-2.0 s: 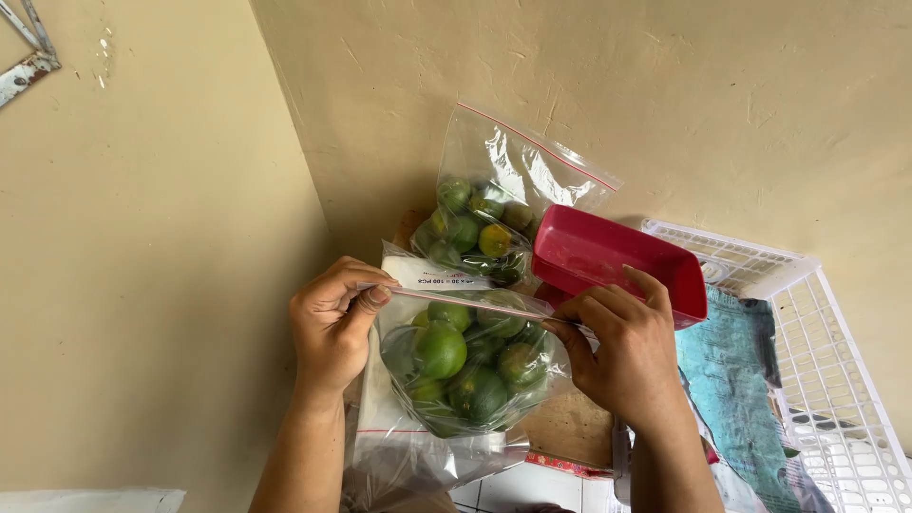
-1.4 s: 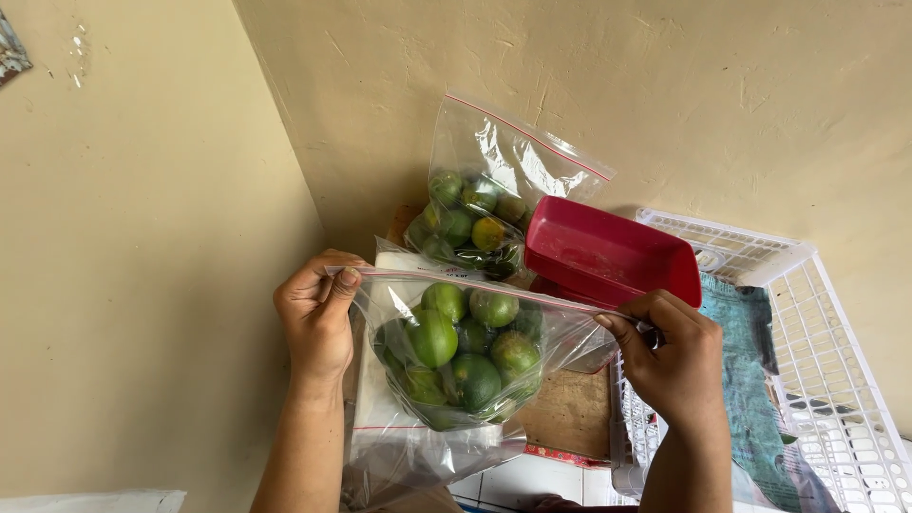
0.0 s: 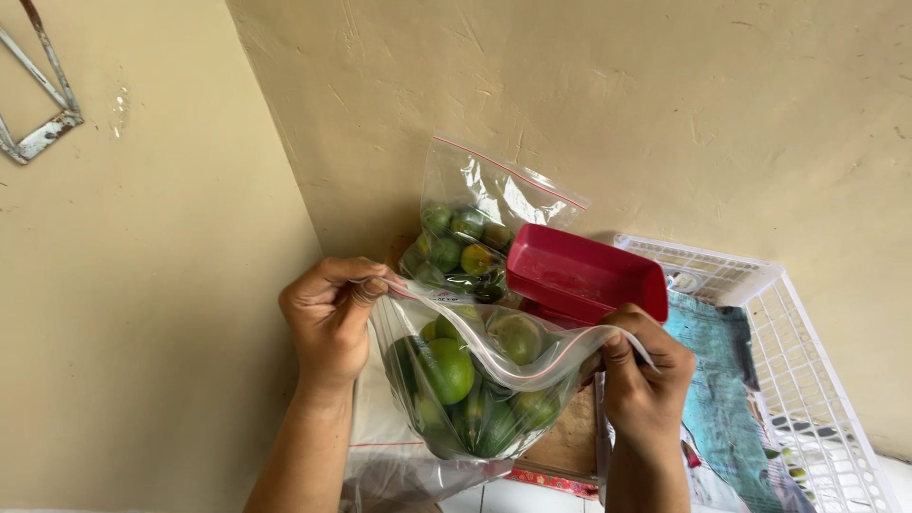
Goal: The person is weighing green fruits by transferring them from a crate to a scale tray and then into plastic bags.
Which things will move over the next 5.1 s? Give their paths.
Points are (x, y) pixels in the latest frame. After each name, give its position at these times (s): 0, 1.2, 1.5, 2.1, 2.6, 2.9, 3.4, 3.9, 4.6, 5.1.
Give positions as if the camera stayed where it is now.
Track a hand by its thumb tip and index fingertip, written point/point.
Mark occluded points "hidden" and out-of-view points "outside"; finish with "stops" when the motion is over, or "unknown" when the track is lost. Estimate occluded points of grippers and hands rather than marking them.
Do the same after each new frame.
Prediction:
clear zip bag of green citrus fruits: (473, 376) (877, 402) (802, 348) (718, 300) (726, 295) stops
left hand: (382, 277)/(380, 273) outside/(904, 255) (813, 238)/(789, 247) (696, 208)/(695, 208) (710, 291)/(706, 271) (749, 354)/(737, 323) (651, 301)/(646, 279) (535, 305)/(526, 297) (540, 290)/(528, 279) (492, 188)/(470, 169)
right hand: (609, 328)/(585, 348) outside outside (833, 235)/(815, 247) (752, 305)/(793, 272) (718, 335)/(752, 299) (648, 309)/(667, 274) (599, 330)/(594, 321) (586, 317)/(592, 280) (551, 218)/(559, 189)

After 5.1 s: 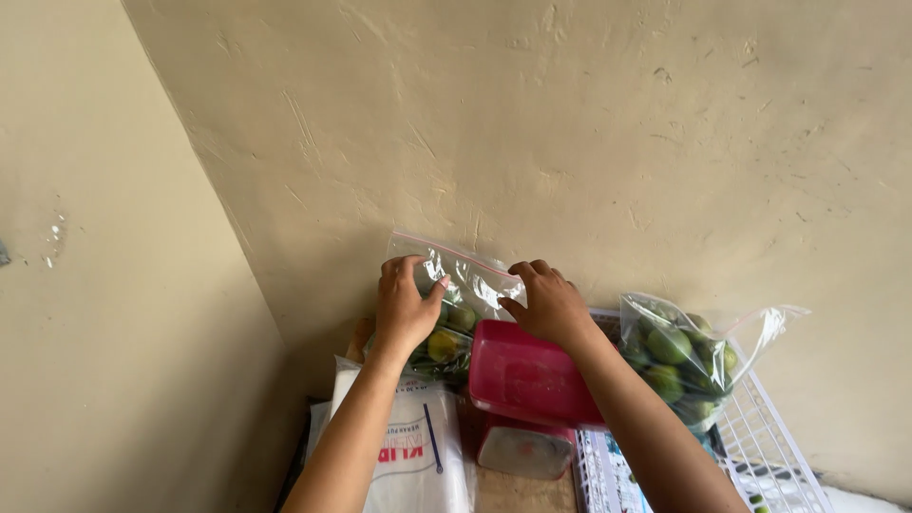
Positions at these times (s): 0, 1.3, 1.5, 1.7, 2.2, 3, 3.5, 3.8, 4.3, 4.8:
clear zip bag of green citrus fruits with one yellow fruit: (449, 316) (421, 312) (397, 310) (366, 316) (363, 486) (462, 510) (479, 497) (479, 500) (470, 502) (470, 497)
left hand: (446, 279)/(424, 260) (367, 233)/(371, 236) (333, 239)/(340, 244) (284, 230)/(295, 235) (224, 354)/(239, 364) (389, 413)/(400, 419) (419, 412)/(426, 413) (445, 430)/(439, 426) (455, 418)/(448, 421) (454, 413)/(449, 421)
right hand: (507, 304)/(512, 273) (479, 248)/(478, 248) (459, 241)/(460, 242) (440, 234)/(439, 238) (455, 370)/(449, 386) (573, 432)/(574, 439) (593, 431)/(592, 429) (588, 429)/(588, 430) (485, 443)/(496, 428) (482, 420)/(491, 430)

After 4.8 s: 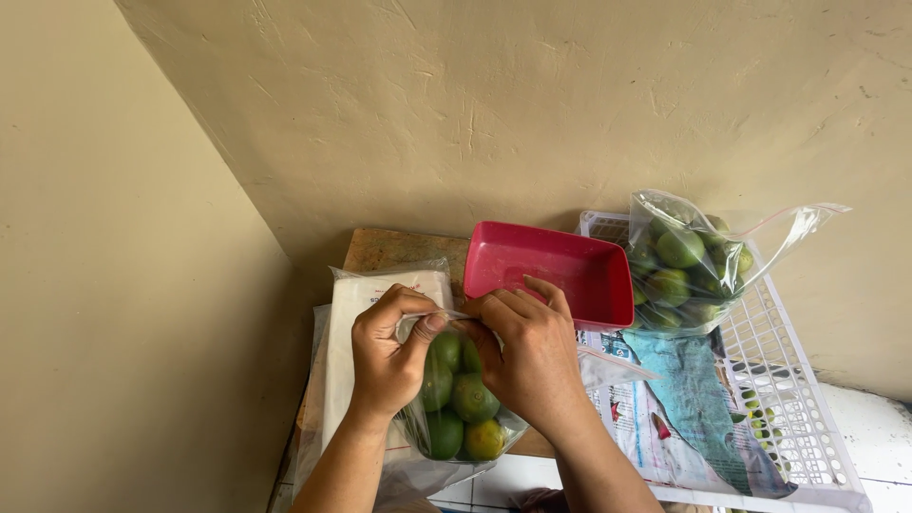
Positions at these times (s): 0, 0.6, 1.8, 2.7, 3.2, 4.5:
clear zip bag of green citrus fruits with one yellow fruit: (462, 389) (461, 391) (460, 395) (471, 393) (470, 391) (492, 401)
left hand: (441, 311)/(436, 319) (430, 310)/(426, 315) (426, 313)/(421, 313) (420, 310)/(418, 317) (416, 307)/(398, 304) (512, 330)/(493, 348)
right hand: (470, 318)/(480, 328) (478, 318)/(488, 323) (480, 331)/(498, 334) (540, 339)/(540, 347) (553, 330)/(559, 340) (588, 346)/(596, 353)

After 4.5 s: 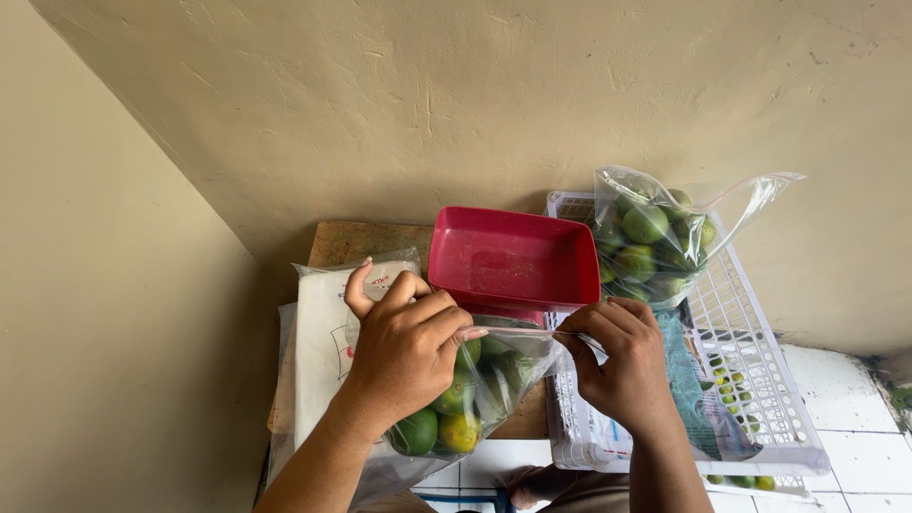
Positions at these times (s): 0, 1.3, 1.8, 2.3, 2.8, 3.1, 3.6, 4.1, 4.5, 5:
clear zip bag of green citrus fruits with one yellow fruit: (463, 392) (442, 394) (457, 403) (538, 452) (710, 414) (727, 369) (682, 335) (693, 333) (685, 338) (687, 341)
left hand: (479, 320)/(461, 339) (357, 312)/(359, 332) (343, 319)/(354, 332) (403, 359)/(406, 358) (720, 290)/(711, 292) (700, 273)/(695, 286) (660, 252)/(652, 256) (656, 266)/(661, 250) (661, 322)/(671, 284) (688, 363)/(697, 296)
right hand: (559, 330)/(566, 337) (600, 331)/(601, 345) (630, 354)/(629, 366) (867, 382)/(851, 379) outside outside (880, 276)/(869, 281) (767, 310)/(852, 281) (698, 324)/(717, 283) (712, 332)/(722, 293)

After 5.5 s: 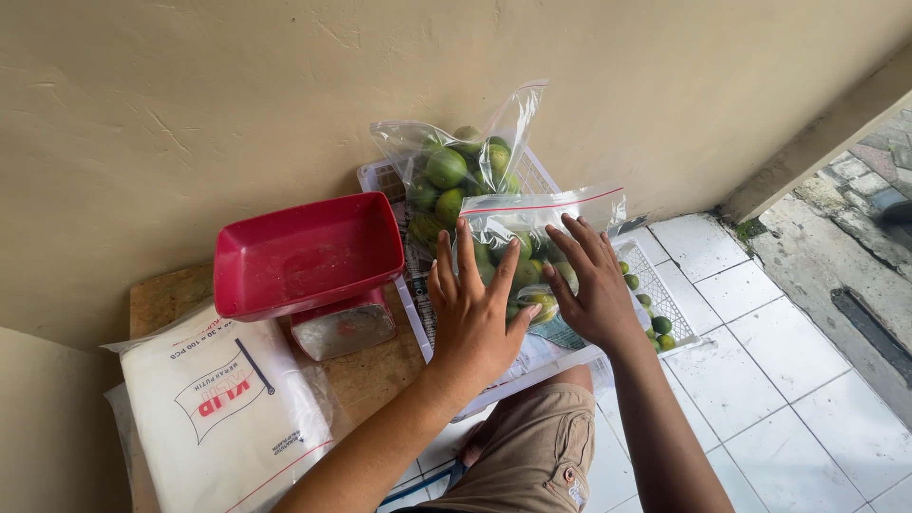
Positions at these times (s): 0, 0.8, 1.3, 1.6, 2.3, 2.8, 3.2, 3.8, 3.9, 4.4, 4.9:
left hand: (534, 311)/(514, 241) (525, 330)/(500, 260) (547, 339)/(523, 271) (551, 337)/(532, 275) (540, 247)/(488, 194) (554, 257)/(530, 213) (606, 260)/(567, 205) (592, 252)/(549, 201) (581, 254)/(538, 203) (524, 271)/(502, 221) (536, 283)/(502, 230)
right hand: (547, 267)/(547, 225) (538, 270)/(536, 229) (546, 285)/(549, 240) (539, 280)/(540, 235) (530, 228)/(532, 184) (540, 244)/(543, 201) (561, 251)/(561, 207) (548, 246)/(546, 207) (549, 251)/(550, 208) (555, 246)/(555, 208) (549, 241)/(548, 218)

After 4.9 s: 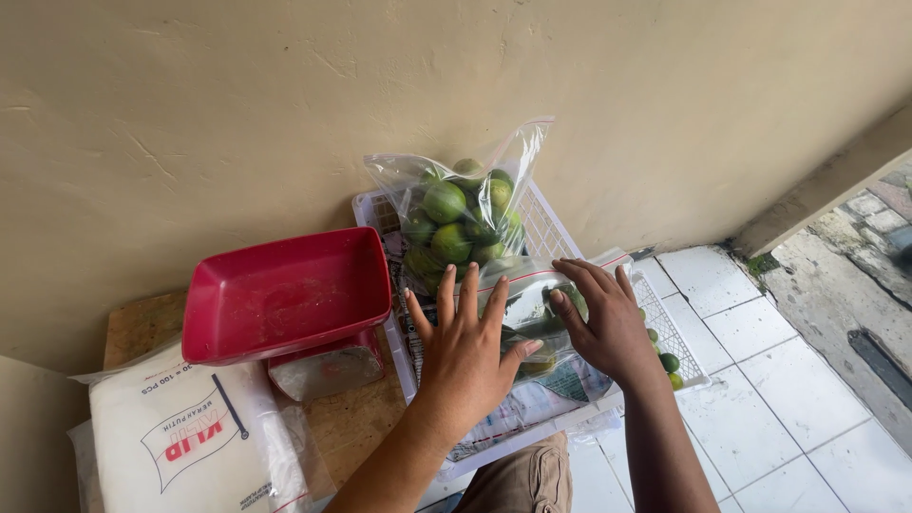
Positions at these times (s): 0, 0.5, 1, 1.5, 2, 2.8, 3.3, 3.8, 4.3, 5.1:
left hand: (537, 342)/(503, 282) (581, 326)/(558, 271) (603, 235)/(573, 182) (690, 168)/(657, 147) (734, 144)/(702, 121) (755, 181)/(726, 169) (727, 176)/(699, 166) (704, 217)/(682, 206) (641, 256)/(629, 243) (618, 286)/(606, 273)
right hand: (553, 296)/(552, 268) (552, 285)/(542, 250) (575, 223)/(576, 188) (701, 180)/(686, 154) (779, 169)/(763, 140) (790, 200)/(781, 181) (766, 194)/(757, 179) (760, 226)/(749, 210) (686, 269)/(682, 250) (644, 293)/(642, 275)

